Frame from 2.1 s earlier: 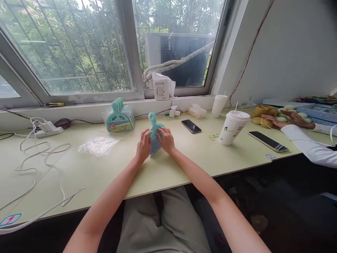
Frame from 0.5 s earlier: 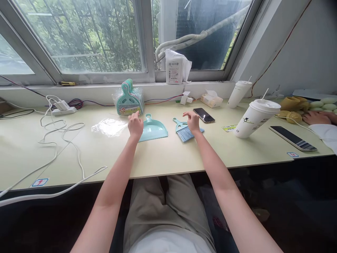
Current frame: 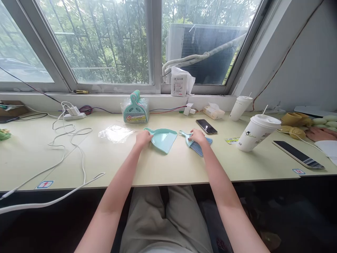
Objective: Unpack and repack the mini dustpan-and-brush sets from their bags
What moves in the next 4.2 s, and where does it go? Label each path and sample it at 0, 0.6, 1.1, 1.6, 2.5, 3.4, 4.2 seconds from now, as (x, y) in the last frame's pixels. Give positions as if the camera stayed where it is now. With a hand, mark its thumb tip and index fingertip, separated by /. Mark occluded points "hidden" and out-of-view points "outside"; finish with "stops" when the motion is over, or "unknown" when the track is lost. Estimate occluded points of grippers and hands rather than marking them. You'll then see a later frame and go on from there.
teal mini dustpan: (163, 139) (180, 147) (181, 148) (178, 143) (164, 131) stops
teal mini brush with blue bristles: (193, 141) (180, 143) (182, 144) (178, 141) (163, 131) (166, 134) (167, 132)
yellow printed label card: (232, 141) (232, 141) (232, 141) (232, 141) (233, 137) (185, 130) (169, 139)
left hand: (152, 137)/(150, 140) (168, 137)/(167, 129) (166, 141)/(172, 139) (168, 135)/(169, 126) (159, 131)/(159, 129) (163, 133)/(162, 132) (165, 134)/(164, 131)
right hand: (190, 139)/(190, 134) (175, 140)/(173, 134) (175, 141)/(173, 137) (175, 136)/(174, 130) (219, 135)/(221, 136) (190, 126)/(186, 128) (179, 135)/(179, 135)

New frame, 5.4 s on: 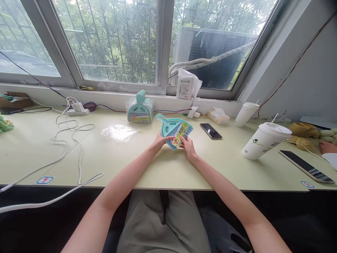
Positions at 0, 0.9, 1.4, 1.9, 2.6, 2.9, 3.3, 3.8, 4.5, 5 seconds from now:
teal mini dustpan: (175, 131) (175, 128) (177, 131) (181, 130) (174, 138) (177, 137) (175, 135) (176, 129) (184, 123) (175, 131)
teal mini brush with blue bristles: (174, 130) (175, 126) (177, 130) (180, 129) (174, 137) (176, 136) (174, 133) (176, 128) (184, 122) (174, 130)
yellow printed label card: (180, 134) (179, 133) (183, 134) (189, 132) (182, 138) (183, 137) (180, 137) (182, 133) (191, 130) (180, 136)
clear plastic bag: (119, 133) (119, 133) (133, 133) (146, 132) (146, 129) (152, 127) (161, 123) (173, 122) (179, 120) (171, 127)
left hand: (175, 137)/(172, 129) (173, 132)/(170, 126) (144, 138)/(148, 137) (156, 137)/(159, 136) (150, 137)/(154, 127) (153, 136)/(161, 128) (161, 137)/(171, 125) (168, 126)/(168, 119) (175, 127)/(177, 126) (173, 133)/(172, 134)
right hand: (180, 136)/(179, 137) (179, 137)/(179, 136) (182, 137)/(181, 136) (185, 135)/(184, 134) (182, 141)/(181, 140) (183, 139)/(182, 138) (180, 139)/(179, 138) (180, 137)/(180, 135) (186, 133)/(186, 132) (177, 139)/(177, 137)

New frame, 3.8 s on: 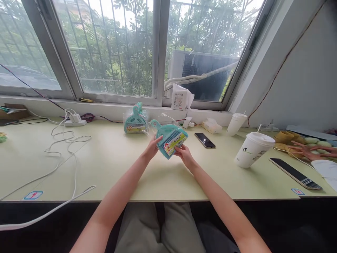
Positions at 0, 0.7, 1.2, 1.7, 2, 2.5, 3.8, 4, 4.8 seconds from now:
teal mini dustpan: (171, 138) (178, 133) (169, 141) (169, 141) (168, 141) (165, 145) (166, 144) (166, 144) (181, 133)
teal mini brush with blue bristles: (170, 138) (178, 132) (169, 140) (168, 139) (167, 139) (164, 143) (165, 142) (165, 142) (180, 131)
yellow printed label card: (175, 143) (184, 138) (173, 145) (174, 144) (173, 145) (172, 145) (173, 143) (173, 143) (183, 137)
clear plastic bag: (167, 132) (173, 132) (166, 138) (166, 138) (163, 139) (158, 145) (157, 144) (157, 144) (177, 131)
left hand: (163, 136)/(162, 129) (169, 137)/(171, 136) (168, 143)/(167, 144) (168, 148)/(170, 147) (165, 151)/(171, 143) (169, 149)/(172, 139) (171, 146)/(173, 137) (171, 147)/(173, 138) (178, 148)/(178, 144)
right hand: (174, 146)/(174, 144) (180, 143)/(180, 141) (171, 149)/(172, 146) (171, 149)/(171, 147) (170, 149)/(171, 148) (169, 152)/(169, 151) (171, 151)/(171, 149) (170, 152)/(171, 149) (181, 143)/(182, 142)

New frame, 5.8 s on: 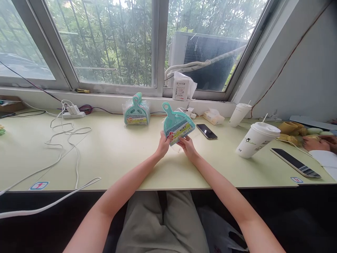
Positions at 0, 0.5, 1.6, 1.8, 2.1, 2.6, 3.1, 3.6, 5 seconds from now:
teal mini dustpan: (177, 126) (178, 126) (179, 125) (180, 124) (180, 124) (175, 128) (169, 135) (171, 137) (139, 123)
teal mini brush with blue bristles: (177, 124) (178, 125) (178, 123) (179, 123) (180, 122) (175, 127) (169, 134) (170, 136) (139, 123)
yellow printed label card: (180, 131) (182, 132) (182, 131) (183, 130) (184, 129) (177, 134) (170, 138) (172, 141) (140, 131)
clear plastic bag: (177, 125) (178, 126) (179, 125) (180, 124) (180, 124) (175, 128) (169, 135) (170, 137) (139, 123)
left hand: (173, 134)/(169, 132) (173, 134)/(169, 132) (174, 133)/(169, 132) (174, 133)/(170, 133) (174, 133)/(170, 133) (169, 133)/(166, 130) (161, 137)/(164, 137) (167, 140)/(168, 139) (134, 134)/(132, 131)
right hand: (179, 136)/(179, 134) (179, 136)/(180, 134) (182, 134)/(180, 132) (186, 131)/(181, 132) (186, 131)/(182, 132) (186, 134)/(183, 138) (183, 136)/(180, 132) (184, 134)/(182, 135) (153, 131)/(152, 130)

